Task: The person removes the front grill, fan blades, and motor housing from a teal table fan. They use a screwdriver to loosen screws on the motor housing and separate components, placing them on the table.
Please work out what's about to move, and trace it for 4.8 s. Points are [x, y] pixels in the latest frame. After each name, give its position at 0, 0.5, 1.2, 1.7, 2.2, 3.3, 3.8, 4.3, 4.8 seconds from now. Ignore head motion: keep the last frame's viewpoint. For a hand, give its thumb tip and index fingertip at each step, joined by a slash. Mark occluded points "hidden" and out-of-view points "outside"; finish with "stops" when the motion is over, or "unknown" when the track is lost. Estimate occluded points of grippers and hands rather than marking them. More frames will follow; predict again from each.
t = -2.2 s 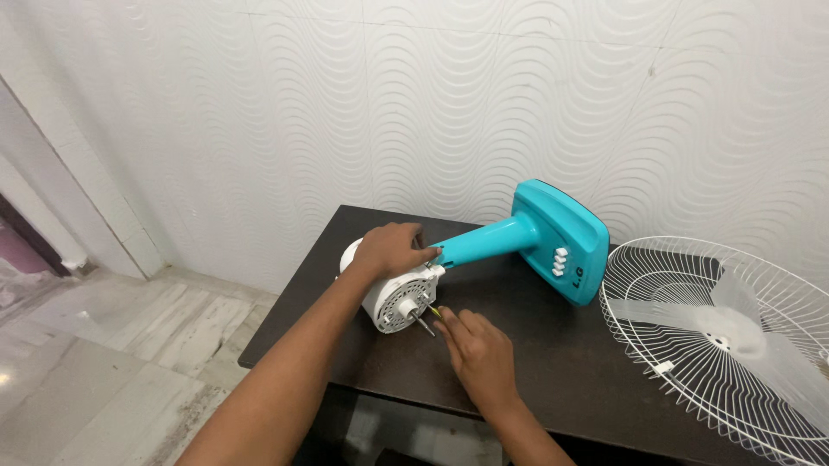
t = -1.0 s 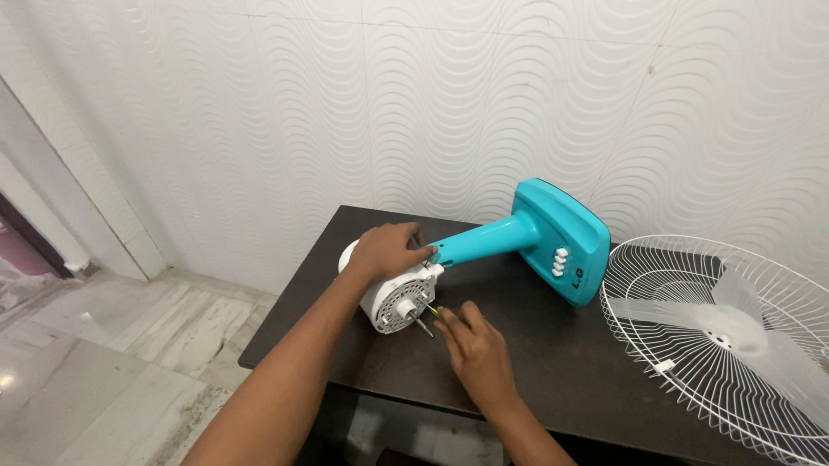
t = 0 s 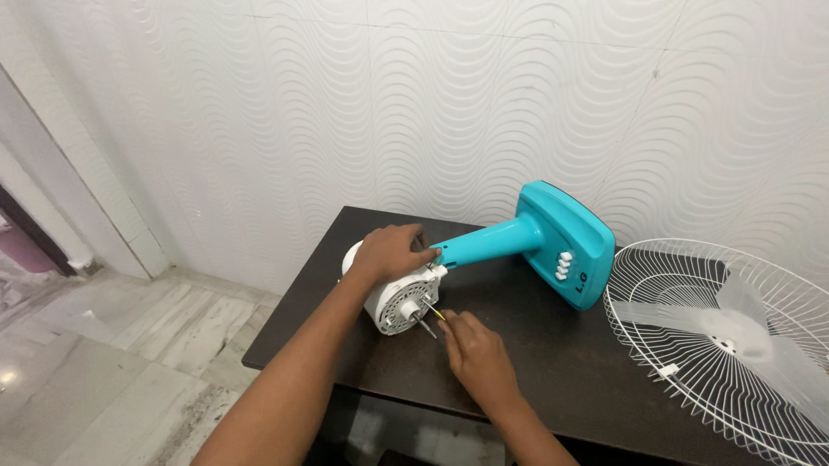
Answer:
left hand: [438, 256]/[420, 253] [438, 256]/[422, 251] [436, 253]/[422, 252] [409, 250]/[404, 249] [413, 316]/[400, 269] stops

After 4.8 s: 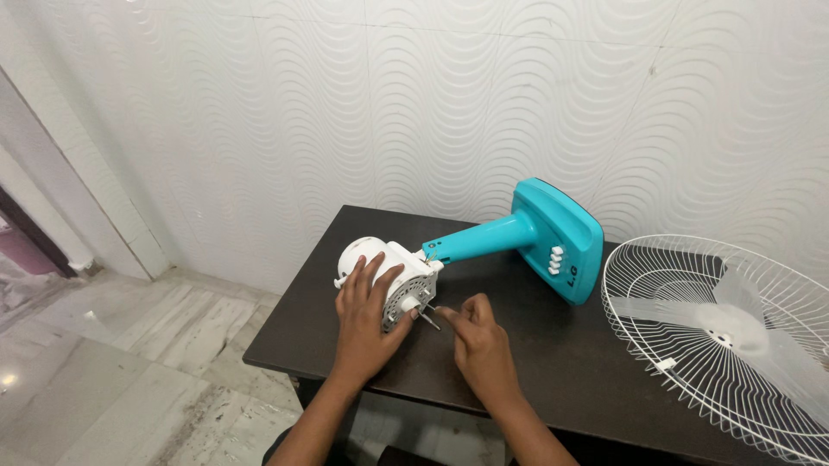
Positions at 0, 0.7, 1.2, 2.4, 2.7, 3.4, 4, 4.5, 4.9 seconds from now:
yellow-handled screwdriver: [438, 311] [449, 327] [459, 322] [446, 315] [452, 314] stops
right hand: [455, 327]/[440, 307] [448, 328]/[459, 316] [460, 315]/[483, 305] [443, 321]/[447, 315] stops

